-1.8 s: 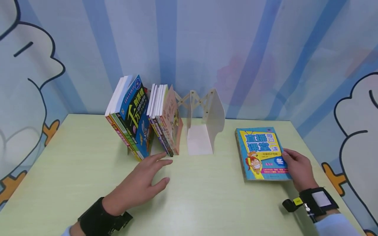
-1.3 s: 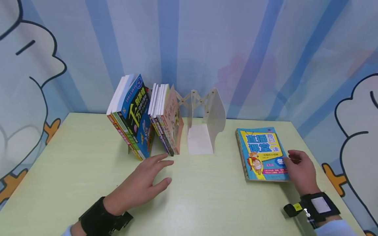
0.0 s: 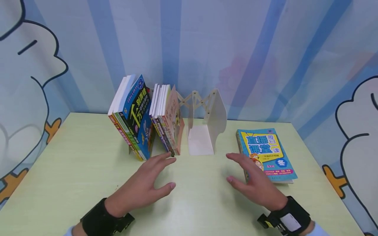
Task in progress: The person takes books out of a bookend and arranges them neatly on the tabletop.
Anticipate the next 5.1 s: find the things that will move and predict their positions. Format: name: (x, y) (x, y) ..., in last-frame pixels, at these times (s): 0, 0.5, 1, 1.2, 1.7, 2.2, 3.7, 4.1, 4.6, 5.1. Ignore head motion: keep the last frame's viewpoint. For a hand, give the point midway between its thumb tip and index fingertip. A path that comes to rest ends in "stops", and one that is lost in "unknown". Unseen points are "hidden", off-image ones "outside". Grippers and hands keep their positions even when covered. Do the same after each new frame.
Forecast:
pink Journey to the West book: (174, 120) (174, 120) (174, 120) (174, 120) (174, 120) (178, 124) (184, 113) (182, 115) (181, 125) (173, 137)
left hand: (177, 167) (182, 170) (187, 161) (190, 148) (175, 106) (173, 108) (191, 129) (187, 133) (183, 143) (167, 145)
right hand: (222, 162) (207, 175) (207, 175) (206, 176) (207, 177) (208, 178) (207, 181) (206, 183) (208, 181) (210, 182)

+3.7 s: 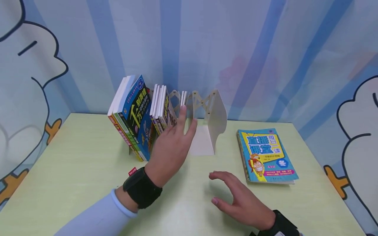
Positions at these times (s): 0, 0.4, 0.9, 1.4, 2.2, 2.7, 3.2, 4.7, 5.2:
pink Journey to the West book: (184, 113) (182, 115) (181, 125) (173, 138) (190, 186) (193, 195) (201, 192) (271, 148) (267, 155)
left hand: (191, 130) (187, 133) (183, 144) (167, 145) (176, 173) (179, 178) (179, 174) (178, 174) unknown
right hand: (207, 181) (206, 183) (208, 182) (211, 183) (212, 173) (212, 185) (221, 181) (286, 151) (283, 154)

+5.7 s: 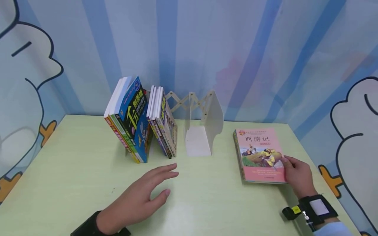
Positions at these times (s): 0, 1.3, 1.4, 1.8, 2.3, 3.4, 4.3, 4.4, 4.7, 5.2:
right hand: (276, 154) (251, 155) (242, 158) (218, 167) (203, 178) (206, 177) (209, 179) (209, 179) stops

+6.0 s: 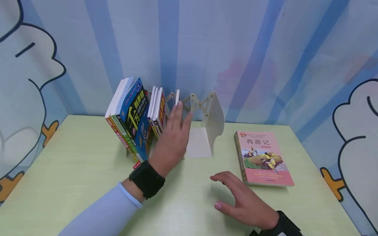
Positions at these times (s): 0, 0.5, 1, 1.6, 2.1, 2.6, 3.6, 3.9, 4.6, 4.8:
cream book with purple title banner: (178, 115) (183, 122) (181, 123) (183, 126) (181, 131) (183, 152) (192, 182) (196, 178) (209, 166) (213, 165)
left hand: (188, 122) (187, 117) (188, 123) (187, 139) (178, 143) (171, 155) (176, 164) (171, 159) (166, 163) (166, 166)
right hand: (210, 184) (210, 185) (209, 186) (208, 187) (209, 187) (211, 184) (217, 181) (220, 179) (229, 168) (233, 167)

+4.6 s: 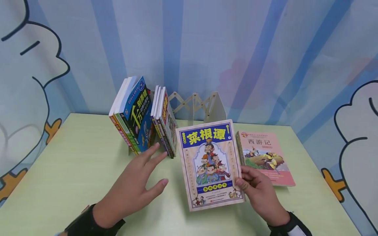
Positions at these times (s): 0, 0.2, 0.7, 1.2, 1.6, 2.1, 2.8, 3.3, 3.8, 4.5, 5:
cream book with purple title banner: (211, 165) (214, 164) (228, 160) (251, 154) (261, 155) (261, 157) stops
left hand: (169, 162) (168, 164) (162, 165) (163, 167) (164, 167) (165, 169) (164, 169) (164, 169) (165, 169) (168, 170) (169, 171)
right hand: (231, 168) (234, 167) (250, 163) (269, 159) (278, 156) (279, 156) (276, 159) (283, 162) (259, 159) (213, 171) (197, 180)

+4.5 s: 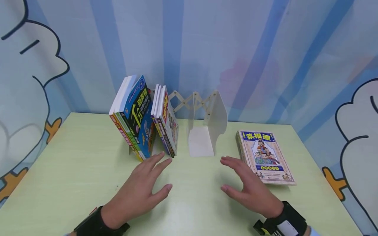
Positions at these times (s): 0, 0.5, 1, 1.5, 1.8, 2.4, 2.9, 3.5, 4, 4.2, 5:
white book with red title banner: (169, 121) (169, 121) (169, 121) (169, 121) (169, 121) (172, 123) (173, 118) (173, 119) (178, 124) (177, 127) (170, 138)
left hand: (173, 168) (174, 169) (174, 164) (177, 124) (172, 110) (170, 112) (176, 119) (175, 124) (179, 132) (177, 136) (159, 148)
right hand: (218, 169) (202, 178) (207, 181) (210, 181) (210, 181) (208, 183) (207, 183) (209, 186) stops

